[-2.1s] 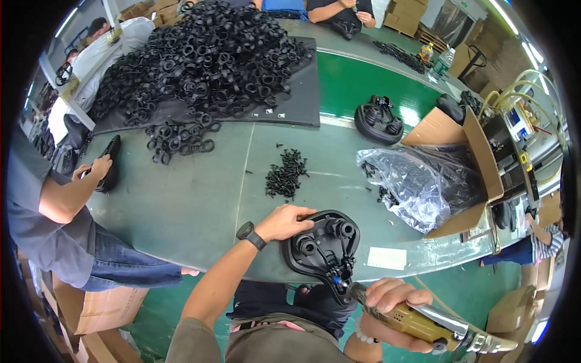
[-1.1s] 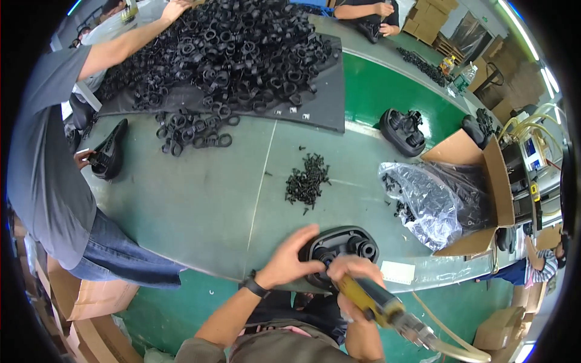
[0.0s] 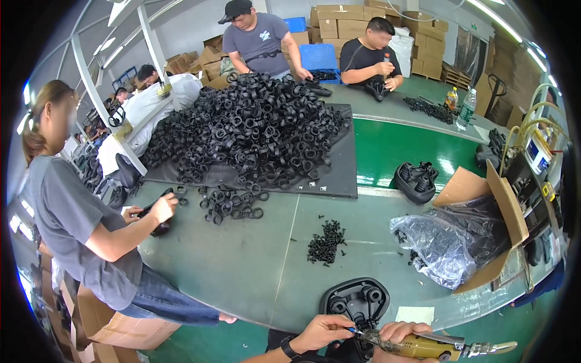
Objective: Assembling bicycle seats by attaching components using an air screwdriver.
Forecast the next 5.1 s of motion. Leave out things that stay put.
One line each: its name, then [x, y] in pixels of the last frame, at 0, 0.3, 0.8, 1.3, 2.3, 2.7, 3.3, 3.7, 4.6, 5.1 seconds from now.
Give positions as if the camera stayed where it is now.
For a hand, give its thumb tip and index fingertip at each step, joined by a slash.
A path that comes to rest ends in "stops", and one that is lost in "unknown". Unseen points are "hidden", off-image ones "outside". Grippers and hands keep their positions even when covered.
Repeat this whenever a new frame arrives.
gold air screwdriver: [425, 346] [425, 338] [409, 316] [402, 299] [426, 342] [413, 335] [404, 333] [412, 339] [391, 321] [370, 313]
black bicycle seat: [356, 307] [356, 307] [354, 309] [357, 309] [407, 171] stops
black bicycle seat: [161, 218] [161, 218] [161, 218] [161, 218] [161, 218] [161, 218] [161, 218] [240, 279] [360, 295] [363, 295]
left hand: [348, 334]/[354, 326] [346, 320]/[357, 320] [363, 302]/[375, 286] [363, 301]/[380, 287] [347, 257]/[344, 251] [350, 327]/[356, 322] [228, 281]/[207, 277] [219, 290]/[211, 275] [354, 307]/[348, 287] [349, 303]/[345, 284]
right hand: outside/[422, 324] [440, 360]/[421, 318] [402, 336]/[403, 290] [383, 309]/[389, 283] [433, 358]/[416, 322] [430, 347]/[411, 313] [432, 338]/[404, 312] [440, 343]/[413, 321] [390, 348]/[385, 296] [351, 327]/[358, 294]

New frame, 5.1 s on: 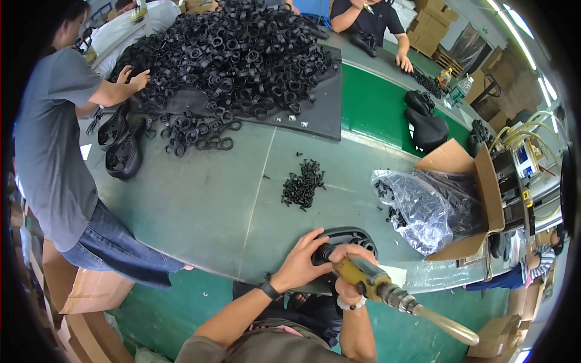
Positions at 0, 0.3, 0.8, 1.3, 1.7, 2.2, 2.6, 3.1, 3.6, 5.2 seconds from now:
gold air screwdriver: [363, 277] [404, 315] [418, 316] [418, 323] [418, 318] [422, 315] [413, 288] [394, 269] [424, 310] [401, 290]
black bicycle seat: [345, 252] [341, 259] [341, 259] [341, 259] [341, 259] [352, 270] [345, 272] [344, 272] [463, 134] [463, 134]
left hand: [327, 260]/[324, 238] [305, 208]/[298, 206] [299, 215]/[300, 210] [328, 263]/[335, 265] [334, 270]/[342, 274] [342, 266]/[347, 243] [345, 263]/[357, 250] [344, 264]/[356, 248] [328, 211]/[324, 204] [317, 277]/[317, 268]
right hand: [343, 292]/[349, 253] [406, 343]/[398, 286] [426, 342]/[413, 291] [422, 350]/[423, 297] [424, 348]/[426, 296] [419, 344]/[426, 287] [408, 313]/[405, 259] [386, 280]/[383, 252] [432, 330]/[417, 285] [418, 294]/[396, 280]

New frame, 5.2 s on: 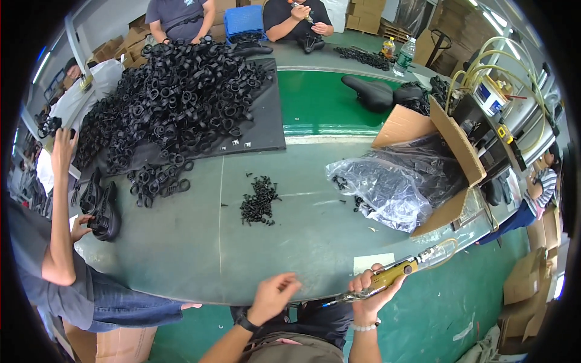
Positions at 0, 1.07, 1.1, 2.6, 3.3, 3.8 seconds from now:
gold air screwdriver: [386, 278] [384, 273] [384, 273] [387, 271] [410, 292] [367, 323]
black bicycle seat: [106, 215] [106, 215] [106, 215] [106, 215] [289, 267] [308, 260]
pile of small black screws: [260, 201] [259, 195] [257, 196] [242, 204] stops
left hand: [297, 285]/[295, 276] [288, 205]/[277, 182] [285, 204]/[272, 182] [149, 298]/[153, 293] [264, 258]/[262, 243] [300, 281]/[289, 252]
right hand: [407, 276]/[376, 268] [401, 266]/[379, 266] [402, 266]/[379, 266] [403, 262]/[384, 260] [435, 292]/[395, 294] [373, 352]/[362, 294]

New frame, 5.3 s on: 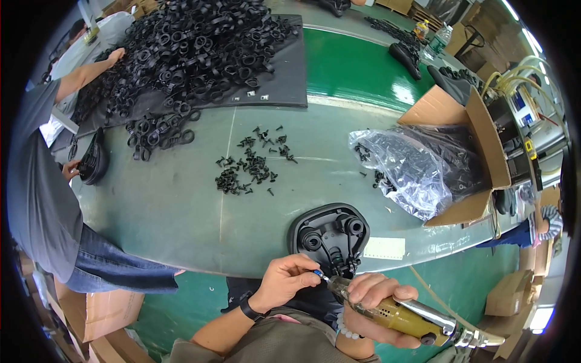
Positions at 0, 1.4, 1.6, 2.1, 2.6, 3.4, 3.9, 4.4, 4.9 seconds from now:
gold air screwdriver: [401, 316] [395, 241] [388, 232] [423, 300] [412, 304] [391, 290] [392, 285] [392, 283] [396, 290]
black bicycle seat: [330, 240] [333, 242] [329, 246] [382, 49] stops
black bicycle seat: [93, 160] [93, 160] [93, 160] [93, 160] [93, 160] [93, 160] [93, 160] [93, 160] [175, 206]
left hand: [314, 274]/[317, 269] [342, 237]/[360, 220] [342, 236]/[359, 220] [303, 161]/[303, 150] [291, 219]/[298, 217] [299, 261]/[308, 264] [275, 263]/[284, 256] [132, 230]/[135, 223] [146, 235]/[142, 222]
right hand: [415, 350]/[404, 290] [382, 258]/[378, 213] [387, 252]/[376, 219] [437, 327]/[418, 273] [425, 332]/[415, 277] [418, 313]/[396, 262] [424, 297]/[398, 259] [422, 286]/[392, 259] [426, 299]/[398, 267]

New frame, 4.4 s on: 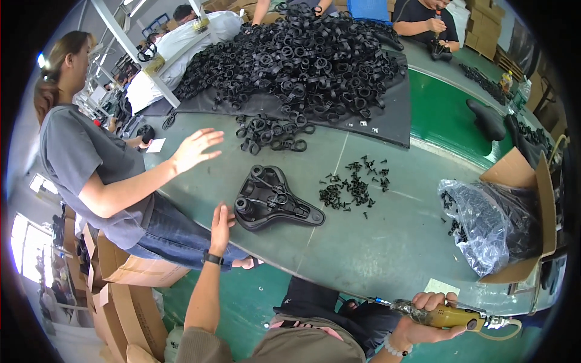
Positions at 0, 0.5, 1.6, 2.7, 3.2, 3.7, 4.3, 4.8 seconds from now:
gold air screwdriver: [445, 317] [445, 325] [427, 302] [450, 338] [455, 335] [455, 347] [445, 294] [434, 272]
black bicycle seat: [271, 201] [270, 203] [401, 256] [403, 259] [403, 259] [394, 274] [389, 272] [400, 274]
left hand: [221, 208]/[225, 204] [235, 217]/[232, 205] [385, 269]/[389, 245] [378, 255]/[388, 253] [383, 276]/[393, 275] [384, 276]/[380, 262] [394, 271]/[402, 254] [394, 269]/[404, 251]
right hand: [466, 325]/[451, 296] [464, 340]/[454, 303] [413, 330]/[432, 268] outside/[467, 312] outside/[469, 309] outside/[474, 316] [439, 320]/[445, 264] [426, 291]/[428, 251]

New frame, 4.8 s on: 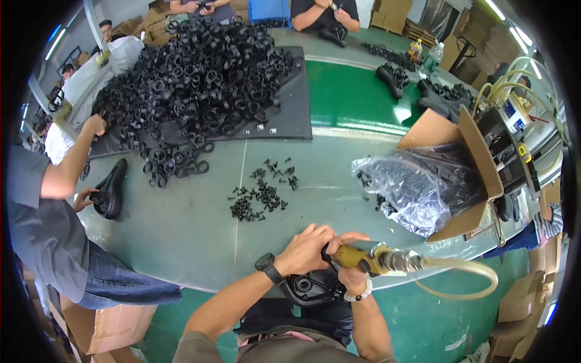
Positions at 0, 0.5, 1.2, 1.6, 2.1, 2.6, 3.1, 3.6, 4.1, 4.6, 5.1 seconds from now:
gold air screwdriver: [361, 260] [412, 308] [392, 303] [382, 308] [386, 307] [395, 303] [388, 297] [391, 301] [411, 329] [397, 333] [331, 296]
black bicycle seat: [313, 281] [405, 104] stops
black bicycle seat: [111, 191] [111, 191] [111, 191] [111, 191] [111, 191] [111, 191] [111, 191] [204, 239] [302, 256] [316, 259] [316, 253]
left hand: [326, 263]/[330, 244] [316, 178]/[307, 171] [289, 195]/[291, 187] [304, 276]/[314, 275] [308, 283]/[319, 281] [313, 292]/[323, 291] [255, 302]/[262, 296] [193, 273]/[181, 273] [268, 244]/[268, 230] [300, 279]/[282, 247] [303, 273]/[291, 253]
right hand: [358, 281]/[349, 241] [425, 330]/[405, 281] [412, 322]/[386, 277] [406, 335]/[386, 280] [412, 332]/[389, 278] [426, 315]/[396, 279] [422, 298]/[389, 277] [419, 301]/[389, 281] [440, 339]/[405, 314] [414, 361]/[394, 309] [330, 325]/[323, 265]

